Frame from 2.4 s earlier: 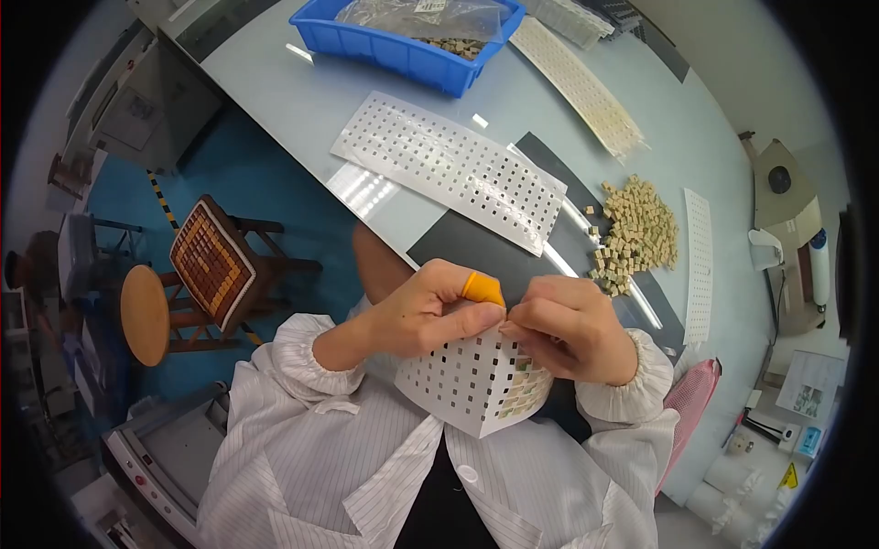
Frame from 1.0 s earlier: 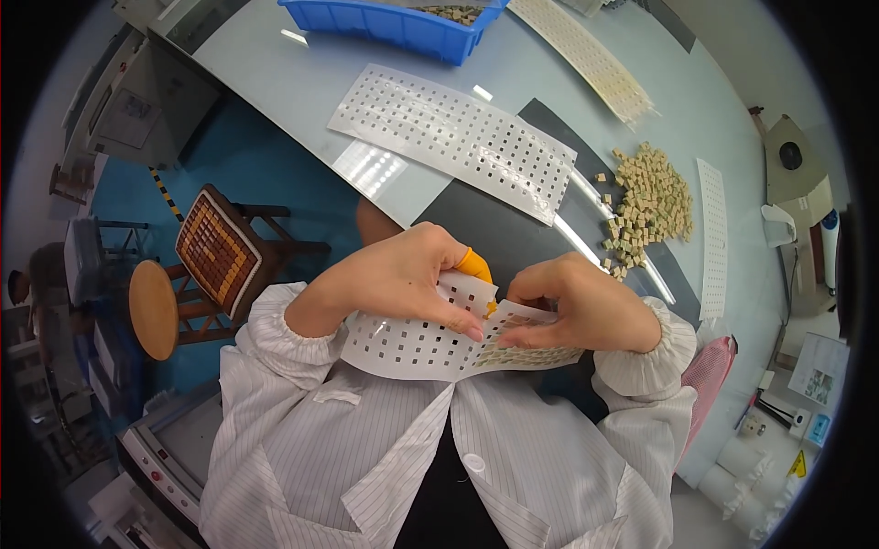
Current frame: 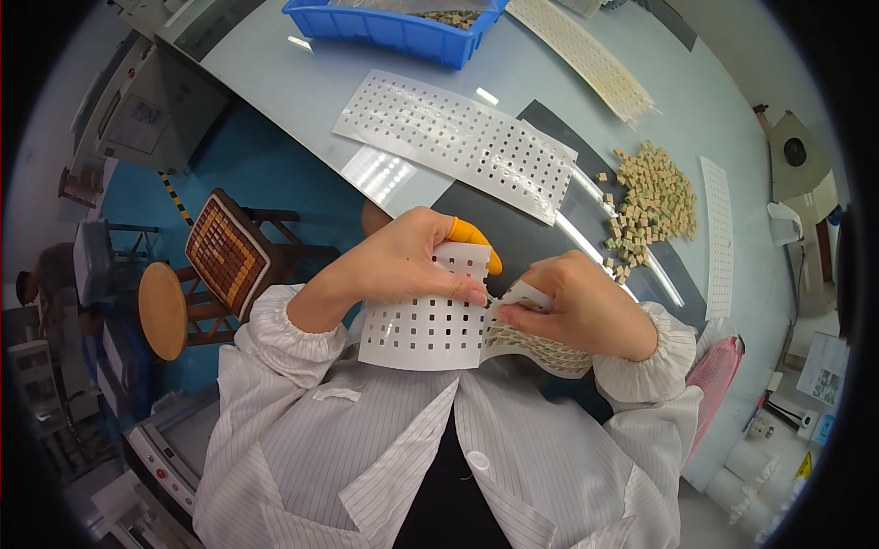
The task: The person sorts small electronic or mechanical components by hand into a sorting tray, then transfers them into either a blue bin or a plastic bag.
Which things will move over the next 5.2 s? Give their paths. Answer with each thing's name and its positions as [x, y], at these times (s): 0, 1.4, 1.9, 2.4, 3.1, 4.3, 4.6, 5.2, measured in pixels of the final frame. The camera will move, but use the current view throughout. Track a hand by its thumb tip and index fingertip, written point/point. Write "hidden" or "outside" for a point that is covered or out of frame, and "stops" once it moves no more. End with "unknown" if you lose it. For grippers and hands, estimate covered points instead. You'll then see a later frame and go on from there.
white perforated sheet filled with components: [536, 343] [562, 304] [560, 281] [557, 272] [555, 261] [520, 360] stops
short empty perforated sheet piece: [429, 318] [470, 267] [443, 277] [432, 276] [421, 278] [397, 267] [320, 294] [326, 286]
long empty perforated white sheet: [456, 143] [456, 143] [456, 143] [456, 143] [456, 143] [421, 269] [356, 290] [268, 299]
long empty perforated white sheet: [718, 237] [718, 237] [718, 237] [718, 237] [718, 237] [718, 237] [718, 237] [529, 203]
left hand: [482, 311]/[482, 269] [451, 285]/[470, 277] [419, 284]/[430, 296] [405, 285]/[420, 290] [394, 292]/[410, 296] [392, 316]/[390, 268] [299, 319]/[308, 302] [213, 326]/[211, 311]
right hand: [508, 317]/[524, 311] [553, 271]/[560, 232] [487, 355]/[502, 268] [489, 339]/[492, 263] [488, 325]/[491, 250] [486, 391]/[474, 344] [437, 375]/[441, 324] [515, 223]/[535, 191]

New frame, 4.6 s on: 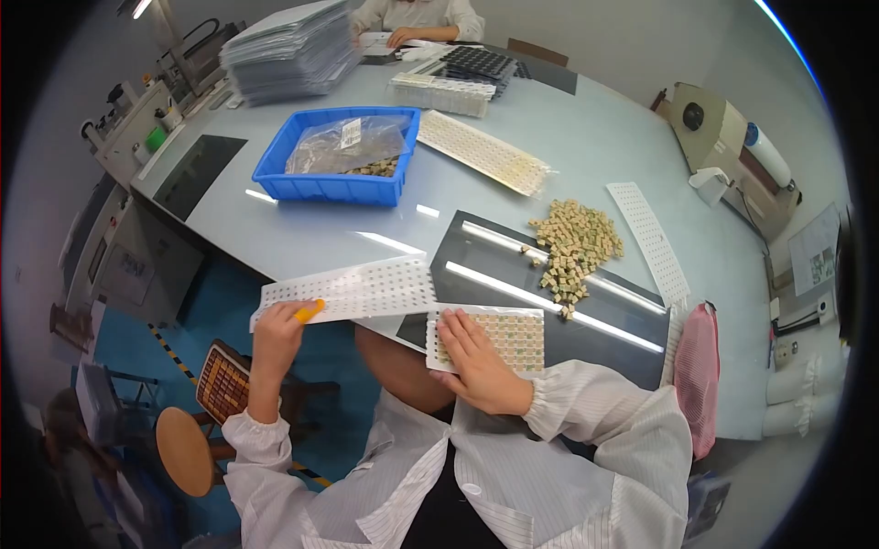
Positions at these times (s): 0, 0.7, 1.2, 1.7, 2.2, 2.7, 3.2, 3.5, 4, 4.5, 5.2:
white perforated sheet filled with components: [488, 340] [488, 340] [488, 340] [488, 340] [472, 298] [541, 235] [524, 219] [502, 181] [511, 205] [495, 175] [542, 199]
short empty perforated sheet piece: [319, 295] [324, 287] [330, 279] hidden hidden hidden hidden hidden hidden hidden hidden
long empty perforated white sheet: [354, 291] [266, 300] [354, 310] [428, 295] [346, 280] [292, 296] [252, 306] stops
long empty perforated white sheet: [651, 240] [527, 203] [679, 211] [446, 247] [351, 260] [300, 283] [257, 299] stops
left hand: [298, 320]/[307, 303] [212, 327]/[209, 313] [320, 279]/[322, 263] [391, 278]/[380, 266] [320, 252]/[300, 242] [265, 268]/[232, 252] [494, 197]/[493, 180] [465, 168]/[463, 163] [456, 173]/[470, 167] [471, 177]/[472, 154] [497, 192]/[487, 169]
right hand: [436, 376]/[440, 324] [514, 223]/[534, 191] [681, 251]/[681, 248] [455, 286]/[476, 285] [470, 355]/[478, 290] [585, 261]/[576, 234] [570, 237]/[548, 228] [563, 242]/[546, 220] [588, 226]/[567, 198] [579, 202]/[552, 208] [576, 215]/[569, 210]

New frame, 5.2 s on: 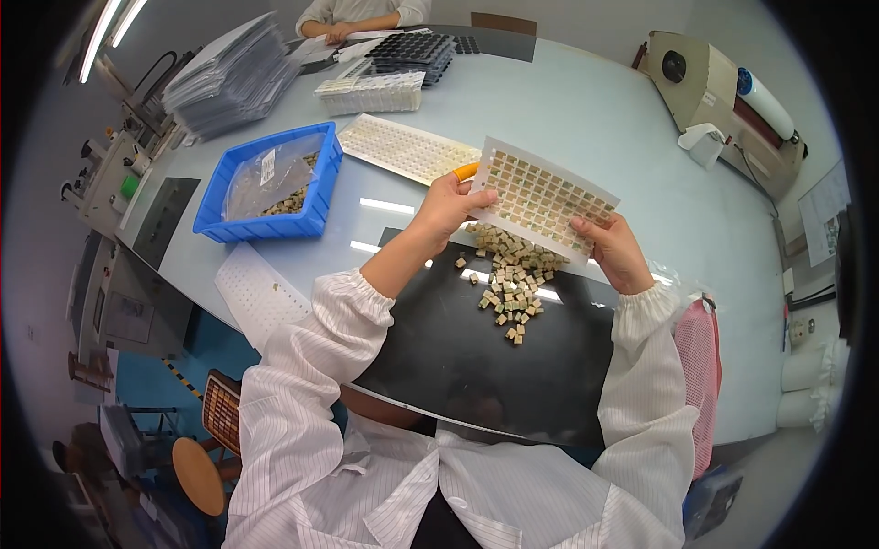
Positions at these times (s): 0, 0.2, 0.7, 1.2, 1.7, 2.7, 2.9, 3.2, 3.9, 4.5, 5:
white perforated sheet filled with components: [543, 199] [555, 185] [520, 185] [567, 151] [530, 195] [525, 198] [526, 199] [527, 198] [526, 197] [519, 206] [521, 205]
clear plastic bag of filled sheets: [409, 151] [409, 151] [409, 151] [409, 151] [385, 153] [395, 154] [399, 154] stops
left hand: [498, 193]/[487, 169] [493, 176]/[492, 169] [494, 179]/[495, 163] [493, 138]/[483, 131] [440, 156]/[443, 149] [457, 183]/[466, 170] [458, 185]/[470, 175] [453, 190]/[459, 190] [456, 213]/[447, 207] [457, 207]/[440, 205] [475, 199]/[456, 171]
right hand: [576, 215]/[569, 211] [584, 207]/[576, 200] [579, 209]/[584, 170] [605, 183]/[597, 182] [577, 190]/[569, 199] [570, 197]/[561, 202] [573, 197]/[564, 200] [573, 198]/[564, 200] [571, 206]/[560, 207] [561, 208]/[551, 210] [559, 208]/[551, 209]

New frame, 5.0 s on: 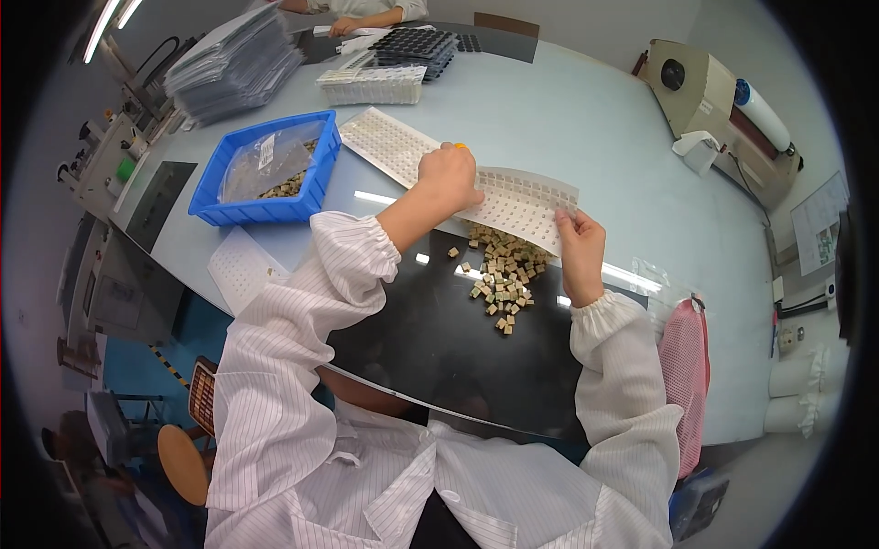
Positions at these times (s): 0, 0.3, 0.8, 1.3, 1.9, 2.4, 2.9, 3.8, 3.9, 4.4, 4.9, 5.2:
white perforated sheet filled with components: [519, 206] [519, 208] [508, 208] [506, 213] [503, 215] [500, 221] [495, 223] [488, 226] [490, 227] [485, 231] [487, 238] [503, 229]
left hand: [474, 200]/[455, 171] [462, 193]/[455, 173] [441, 177]/[445, 161] [437, 182]/[447, 170] [444, 187]/[454, 170] [450, 191]/[452, 171] [453, 171]/[451, 167] [451, 164]/[457, 158] [454, 163]/[459, 158] [466, 181]/[466, 174] [472, 193]/[477, 179] [452, 203]/[448, 188]
right hand: [557, 210]/[549, 211] [557, 211]/[546, 215] [544, 219]/[536, 219] [541, 224]/[535, 228] [528, 230]/[521, 229] [526, 236]/[520, 236] [516, 248]/[507, 238] [510, 256]/[502, 241] [510, 257]/[500, 242] [506, 254]/[496, 248] [512, 245]/[504, 247] [526, 239]/[521, 241]

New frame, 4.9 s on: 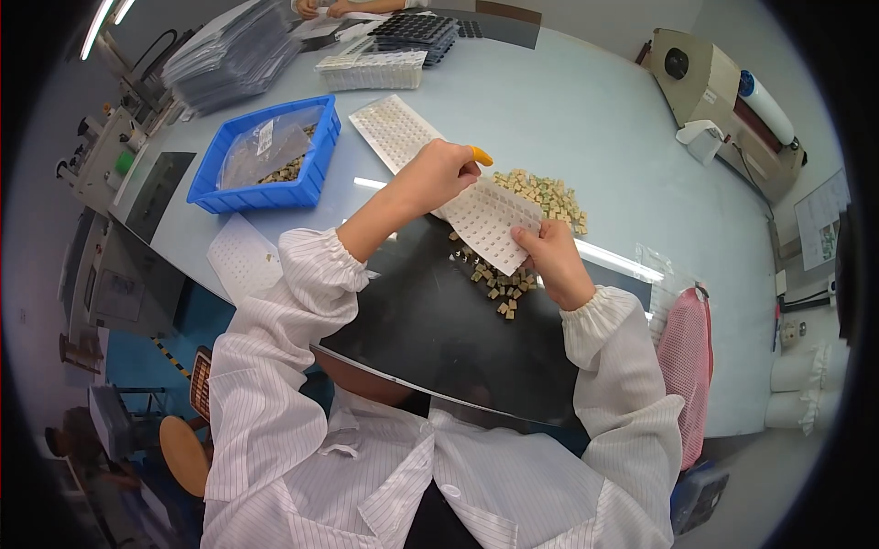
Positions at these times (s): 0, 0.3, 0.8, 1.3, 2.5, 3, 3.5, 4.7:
white perforated sheet filled with components: [490, 222] [506, 213] [512, 208] [513, 190] [595, 265] [505, 455] [499, 451] [498, 435]
clear plastic bag of filled sheets: [407, 144] [413, 145] [418, 150] [414, 135] [399, 312] [397, 330] [404, 331] [404, 337]
left hand: [475, 177]/[480, 163] [455, 186]/[451, 172] [421, 184]/[412, 202] [424, 158]/[429, 159] [378, 354]/[376, 338] [424, 413]/[411, 396] [420, 397]/[419, 384] [452, 440]/[465, 441]
right hand: [515, 229]/[508, 231] [530, 224]/[525, 226] [549, 210]/[545, 212] [557, 196]/[552, 184] [667, 319]/[657, 303] [552, 455]/[546, 450] [550, 460]/[544, 457] [541, 469]/[547, 453]

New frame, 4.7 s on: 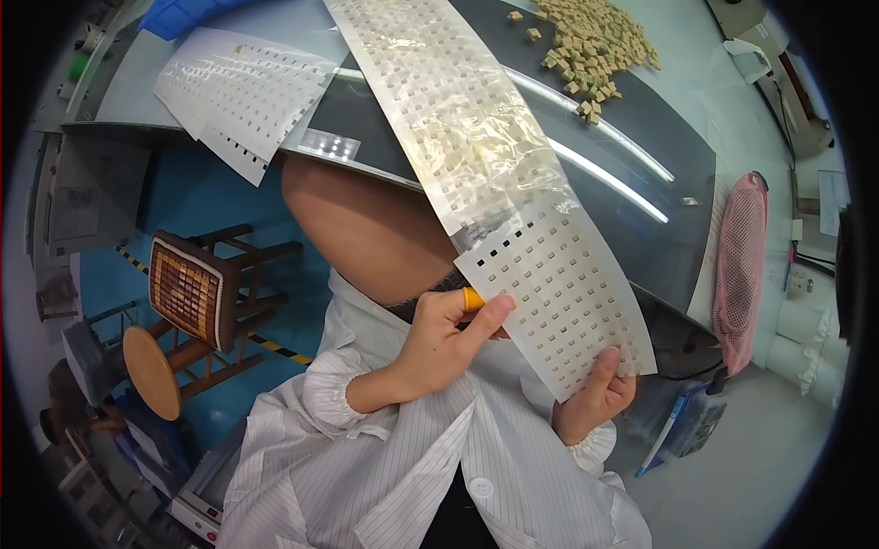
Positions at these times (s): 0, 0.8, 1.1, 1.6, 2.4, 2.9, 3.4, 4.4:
white perforated sheet filled with components: [560, 299] [571, 294] [572, 285] [567, 288] [632, 281] [657, 231] [647, 229] [637, 235]
clear plastic bag of filled sheets: [453, 117] [453, 117] [449, 89] [457, 90] [464, 85] [451, 106] stops
left hand: [506, 302]/[516, 306] [494, 291]/[469, 287] [520, 221]/[512, 192] [505, 188]/[494, 175] [551, 242]/[575, 213] [595, 270]/[622, 258] [588, 283]/[617, 271] [599, 281]/[624, 267]
right hand: [612, 353]/[611, 332] [602, 347]/[604, 328] [599, 344]/[600, 326] [604, 346]/[596, 327] [678, 330]/[670, 311] [685, 262]/[677, 253] [676, 288]/[703, 269] [644, 307]/[658, 301]

